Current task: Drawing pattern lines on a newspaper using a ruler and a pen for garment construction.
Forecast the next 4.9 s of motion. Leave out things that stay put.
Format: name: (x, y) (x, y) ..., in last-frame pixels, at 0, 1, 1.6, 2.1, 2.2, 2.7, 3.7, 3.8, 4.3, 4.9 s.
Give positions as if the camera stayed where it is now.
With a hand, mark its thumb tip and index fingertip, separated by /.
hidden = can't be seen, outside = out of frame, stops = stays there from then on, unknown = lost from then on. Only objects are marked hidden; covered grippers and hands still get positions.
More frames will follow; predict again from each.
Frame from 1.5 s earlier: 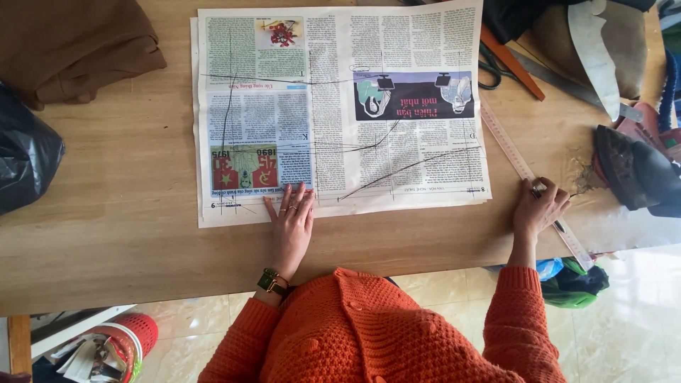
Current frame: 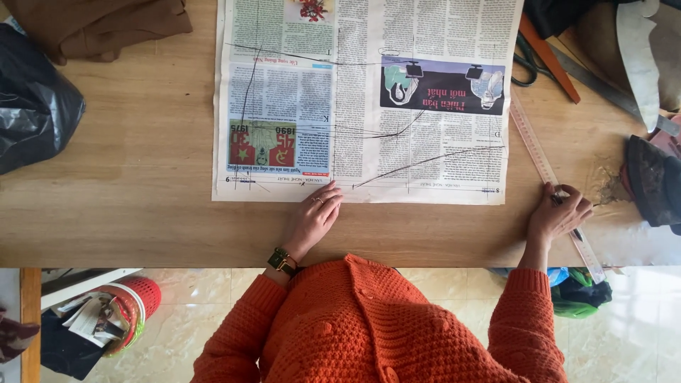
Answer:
long clear plastic ruler: (543, 170) (585, 157) (334, 212) (341, 213) (341, 212) (330, 208) (356, 214) (356, 215) (352, 217) (341, 203)
black pen: (565, 213) (583, 233) (435, 213) (446, 213) (450, 211) (458, 209) (467, 206) (468, 207) (470, 206) (476, 208)
left hand: (338, 204)/(343, 197) (350, 217)/(355, 210) (356, 223)/(355, 200) (355, 224)/(354, 202) (354, 221)/(352, 199) (348, 214)/(339, 196) (372, 222)/(364, 203) (371, 223)/(365, 204) (367, 224)/(363, 205) (339, 211)/(340, 196)
right hand: (549, 183)/(562, 188) (566, 207)/(586, 213) (389, 223)/(397, 206) (393, 219)/(406, 202) (396, 216)/(410, 198) (417, 196)/(435, 177) (432, 200)/(435, 193) (435, 199)/(438, 194) (438, 195)/(442, 185) (448, 188)/(460, 175)

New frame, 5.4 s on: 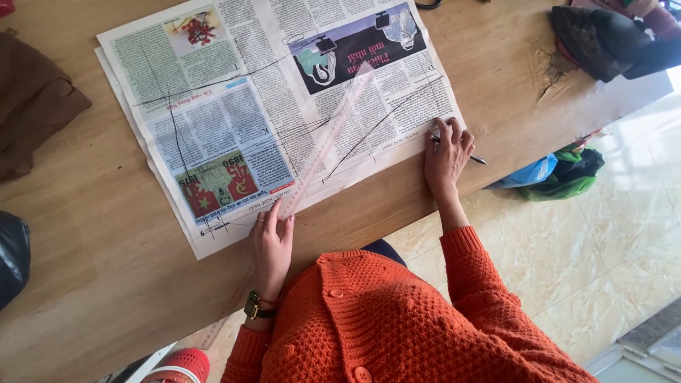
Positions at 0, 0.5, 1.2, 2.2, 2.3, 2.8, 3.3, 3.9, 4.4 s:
long clear plastic ruler: (288, 204) (285, 201) (288, 196) (325, 151) (326, 146) (323, 131) (326, 131) stops
black pen: (459, 151) (459, 151) (460, 152) (470, 127) (468, 123) (467, 87) (463, 82) (449, 88) (459, 79)
left hand: (291, 218)/(281, 200) (284, 211)/(278, 194) (287, 203)/(283, 186) (322, 158)/(335, 135) (324, 152)/(337, 130) (326, 139)/(338, 120) (328, 137)/(341, 118) (331, 140)/(344, 119) (331, 143)/(346, 119)
right hand: (429, 132)/(438, 120) (430, 133)/(438, 121) (431, 133)/(441, 120) (484, 112)/(479, 101) (497, 108)/(477, 98) (467, 81)/(468, 77) (462, 76)/(462, 71) (446, 81)/(445, 80) (456, 74)/(454, 72)

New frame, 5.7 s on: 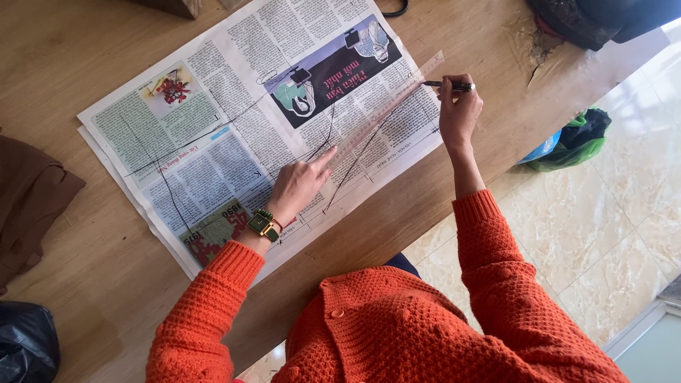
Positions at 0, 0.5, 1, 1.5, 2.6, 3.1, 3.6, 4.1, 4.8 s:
long clear plastic ruler: (322, 170) (325, 171) (331, 176) (335, 179) (334, 182) (334, 181) (326, 221) (329, 247) (373, 190)
black pen: (447, 85) (423, 107) (414, 112) (396, 136) (379, 163) (364, 195) (401, 194) (383, 214) (435, 171)
left hand: (326, 174)/(338, 150) (331, 176)/(338, 151) (336, 180)/(339, 156) (339, 185)/(344, 160) (338, 185)/(342, 158) (339, 184)/(342, 157) (346, 224)/(354, 202) (335, 260)/(341, 242) (330, 245)/(327, 236)
right hand: (446, 80)/(443, 77) (419, 101)/(420, 102) (410, 111)/(410, 113) (391, 133)/(391, 134) (374, 161)/(375, 162) (354, 194)/(355, 194) (389, 195)/(371, 184) (354, 238)/(360, 228) (399, 181)/(407, 177)

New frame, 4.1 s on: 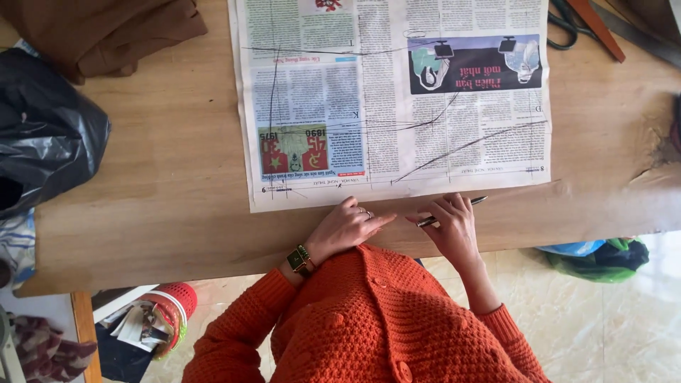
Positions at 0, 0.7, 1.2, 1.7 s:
long clear plastic ruler: (381, 213) (445, 188) (552, 109) (570, 104)
black pen: (451, 212) (515, 202) (603, 178) (620, 167)
left hand: (377, 228)/(394, 215) (383, 212)/(388, 202) (398, 200)/(394, 177) (398, 197)/(397, 176)
right hand: (410, 218)/(420, 212) (474, 193)/(485, 194) (584, 153)/(582, 159) (603, 139)/(599, 146)

